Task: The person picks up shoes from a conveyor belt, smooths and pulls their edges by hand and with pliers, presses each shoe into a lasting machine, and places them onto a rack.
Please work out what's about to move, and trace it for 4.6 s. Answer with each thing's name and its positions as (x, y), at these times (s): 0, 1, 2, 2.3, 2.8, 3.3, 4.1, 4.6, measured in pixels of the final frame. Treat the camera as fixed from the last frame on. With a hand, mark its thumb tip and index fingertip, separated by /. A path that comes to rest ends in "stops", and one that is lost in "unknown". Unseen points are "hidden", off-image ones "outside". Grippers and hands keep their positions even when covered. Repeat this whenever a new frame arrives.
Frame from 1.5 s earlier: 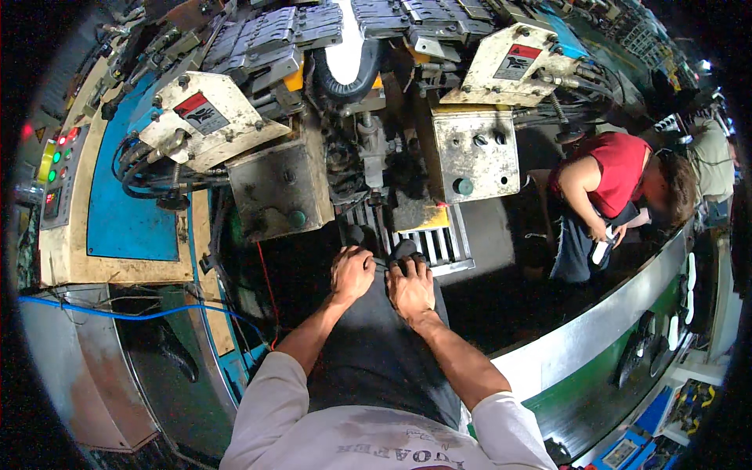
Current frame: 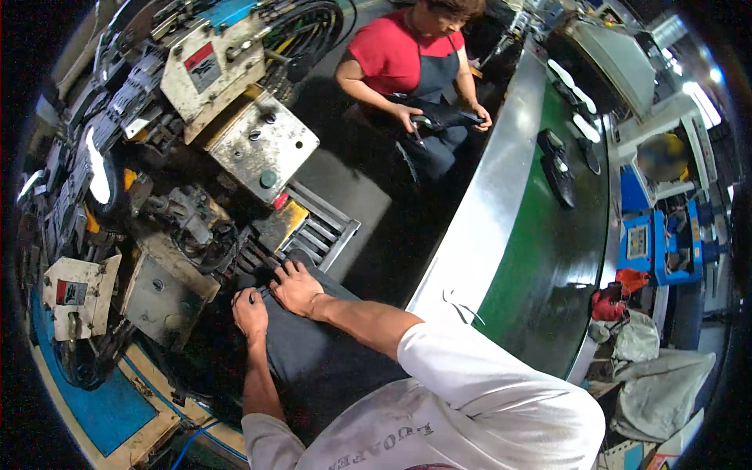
black leather shoe with white insole: (103, 182) (152, 215) (215, 351) (294, 382) (281, 433) outside hidden hidden
left hand: (254, 293)/(254, 290) (132, 219)/(154, 204) (254, 330)/(176, 306) (318, 357)/(253, 327) (313, 390)/(262, 381) outside (285, 333)/(287, 316) (317, 292)/(327, 278)
right hand: (279, 293)/(278, 285) (287, 287)/(285, 275) (297, 287)/(291, 268) (294, 337)/(282, 306) (289, 388)/(277, 353) (305, 365)/(301, 359) (485, 263)/(482, 260) (505, 366)/(513, 368)

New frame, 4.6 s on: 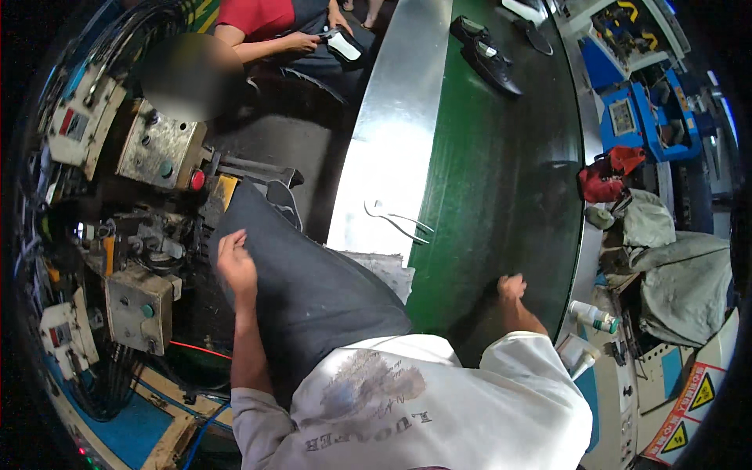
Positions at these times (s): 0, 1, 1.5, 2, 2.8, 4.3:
black leather shoe with white insole: (493, 67) (520, 77) (494, 159) (291, 199) (288, 246) (284, 265)
left hand: (240, 247)/(245, 231) (375, 189)/(382, 174) (384, 173)/(380, 155) (280, 218)/(276, 197) (278, 288)/(265, 249) (232, 240)/(226, 225)
right hand: (505, 276)/(516, 277) (491, 75)/(506, 70) (491, 144)/(492, 152) (286, 208)/(295, 197) (289, 251)/(300, 238) (242, 256)/(240, 219)

